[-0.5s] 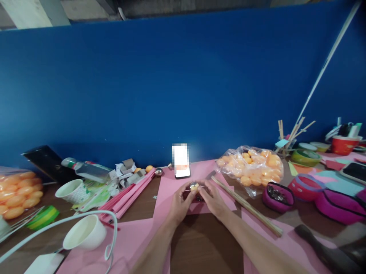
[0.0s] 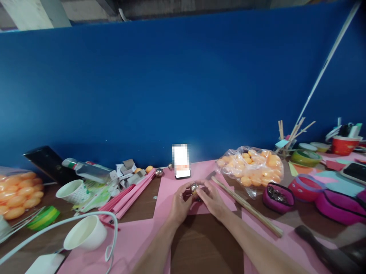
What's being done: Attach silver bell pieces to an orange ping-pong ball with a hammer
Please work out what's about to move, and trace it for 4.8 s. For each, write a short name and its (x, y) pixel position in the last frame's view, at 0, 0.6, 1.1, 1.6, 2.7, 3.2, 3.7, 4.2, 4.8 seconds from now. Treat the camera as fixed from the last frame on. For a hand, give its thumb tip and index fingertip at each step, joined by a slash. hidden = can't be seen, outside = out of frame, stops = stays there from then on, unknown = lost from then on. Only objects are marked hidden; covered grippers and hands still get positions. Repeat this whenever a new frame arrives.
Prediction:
left hand: (197, 194)/(196, 183) (194, 192)/(191, 180) (191, 188)/(192, 183) (193, 190)/(192, 183) (194, 190)/(193, 184) (195, 192)/(193, 185) (192, 189)/(193, 183) stops
right hand: (198, 189)/(195, 183) (198, 188)/(194, 181) (197, 192)/(194, 185) (195, 195)/(193, 182) (195, 194)/(192, 182) (195, 195)/(192, 183) (194, 195)/(193, 182) (193, 195)/(193, 185) (197, 190)/(194, 181)

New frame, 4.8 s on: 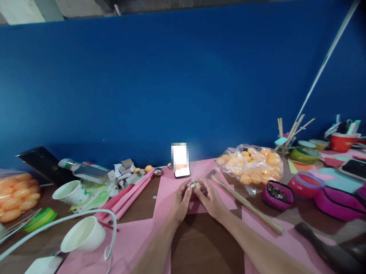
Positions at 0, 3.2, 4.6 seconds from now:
orange ping-pong ball with silver pieces: (194, 186) (188, 182) (185, 182)
left hand: (191, 187)/(193, 179) (188, 185)/(189, 178) (184, 182)/(187, 182)

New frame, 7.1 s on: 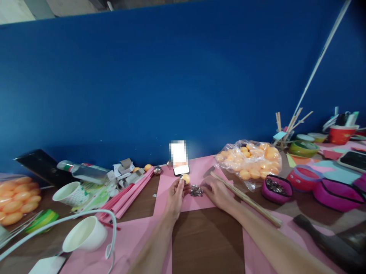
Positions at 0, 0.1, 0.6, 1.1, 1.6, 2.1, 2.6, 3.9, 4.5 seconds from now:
orange ping-pong ball with silver pieces: (185, 180) (185, 180) (184, 179) (184, 179) (177, 178) (178, 178) stops
left hand: (183, 180)/(187, 180) (183, 180)/(187, 180) (182, 180)/(185, 177) (180, 180)/(185, 177) (174, 178)/(179, 176) (175, 178)/(182, 176) stops

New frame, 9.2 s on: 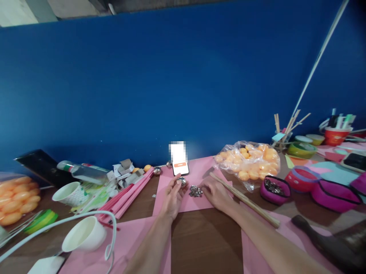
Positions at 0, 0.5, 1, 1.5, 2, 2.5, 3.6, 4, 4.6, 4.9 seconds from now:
left hand: (180, 182)/(179, 173) (182, 182)/(180, 173) (184, 185)/(181, 173) (184, 185)/(181, 173) (184, 184)/(182, 174) (186, 185)/(184, 176) (182, 181)/(181, 177) (184, 182)/(183, 177) stops

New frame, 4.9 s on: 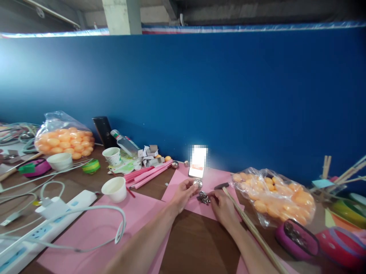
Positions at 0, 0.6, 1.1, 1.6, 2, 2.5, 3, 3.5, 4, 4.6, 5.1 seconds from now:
orange ping-pong ball with silver pieces: (198, 184) (198, 185) (198, 185) (200, 187) (202, 187) (195, 180) (194, 179) (195, 180) (195, 179) (196, 180) (191, 169)
left hand: (197, 184)/(199, 181) (197, 185)/(199, 181) (200, 186)/(200, 182) (203, 187)/(203, 183) (203, 187)/(203, 183) (194, 179)/(196, 179) (193, 179)/(193, 180) (195, 180)/(196, 178) (195, 180)/(196, 180) (195, 180)/(196, 180) (191, 170)/(192, 170)
right hand: (214, 197)/(208, 196) (213, 197)/(207, 196) (211, 196)/(207, 197) (211, 197)/(208, 198) (211, 195)/(208, 195) (208, 203)/(209, 192) (212, 198)/(211, 193) outside/(235, 254) outside/(237, 259) outside/(235, 252) outside/(236, 253)

